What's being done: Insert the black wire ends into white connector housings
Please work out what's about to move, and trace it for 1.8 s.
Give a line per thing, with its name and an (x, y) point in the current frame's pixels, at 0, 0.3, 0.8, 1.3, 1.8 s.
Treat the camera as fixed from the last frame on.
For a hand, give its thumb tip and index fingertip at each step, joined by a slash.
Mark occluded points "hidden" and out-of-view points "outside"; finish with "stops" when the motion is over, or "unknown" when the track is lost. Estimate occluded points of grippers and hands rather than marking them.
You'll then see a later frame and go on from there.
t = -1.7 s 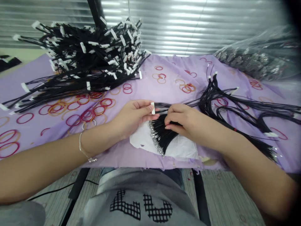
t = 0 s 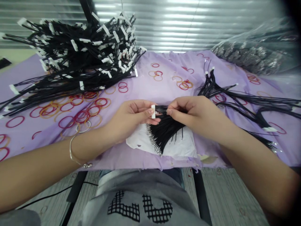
right hand: (168, 113)/(170, 118) (169, 113)/(169, 119) (169, 113)/(168, 118) (170, 112)/(170, 117) (164, 116)/(164, 121)

